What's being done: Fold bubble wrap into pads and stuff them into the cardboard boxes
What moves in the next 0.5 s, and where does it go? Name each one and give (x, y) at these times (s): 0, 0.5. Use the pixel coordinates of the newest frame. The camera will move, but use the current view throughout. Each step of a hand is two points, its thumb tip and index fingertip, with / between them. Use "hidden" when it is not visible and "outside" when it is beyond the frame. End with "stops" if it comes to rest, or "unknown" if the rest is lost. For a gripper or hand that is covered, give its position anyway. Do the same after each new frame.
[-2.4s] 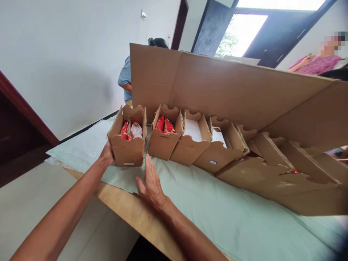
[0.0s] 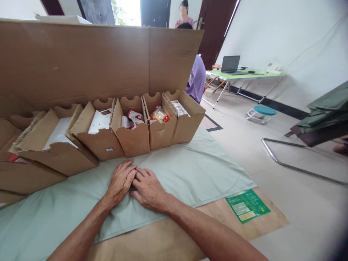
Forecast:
right hand: (129, 193)/(128, 178) (137, 200)/(133, 184)

